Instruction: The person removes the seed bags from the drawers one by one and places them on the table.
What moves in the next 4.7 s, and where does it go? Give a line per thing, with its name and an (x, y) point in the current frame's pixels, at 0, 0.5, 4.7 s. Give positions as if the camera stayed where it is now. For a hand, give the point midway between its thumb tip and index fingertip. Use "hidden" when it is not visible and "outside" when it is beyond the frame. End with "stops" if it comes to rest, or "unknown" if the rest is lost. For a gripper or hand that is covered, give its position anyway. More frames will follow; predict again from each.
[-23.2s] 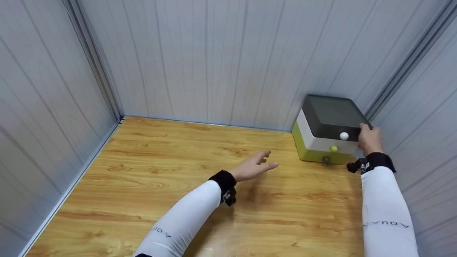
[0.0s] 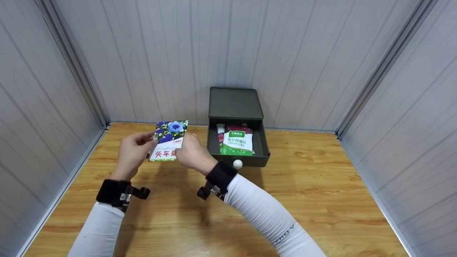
seed bag with blue flower picture: (169, 141) (169, 151) (194, 161)
left hand: (153, 135) (154, 146) (181, 162)
right hand: (173, 146) (175, 156) (201, 163)

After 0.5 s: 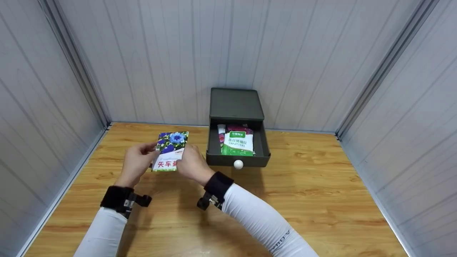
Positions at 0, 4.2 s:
seed bag with blue flower picture: (171, 151) (194, 161)
left hand: (155, 146) (182, 162)
right hand: (176, 156) (202, 163)

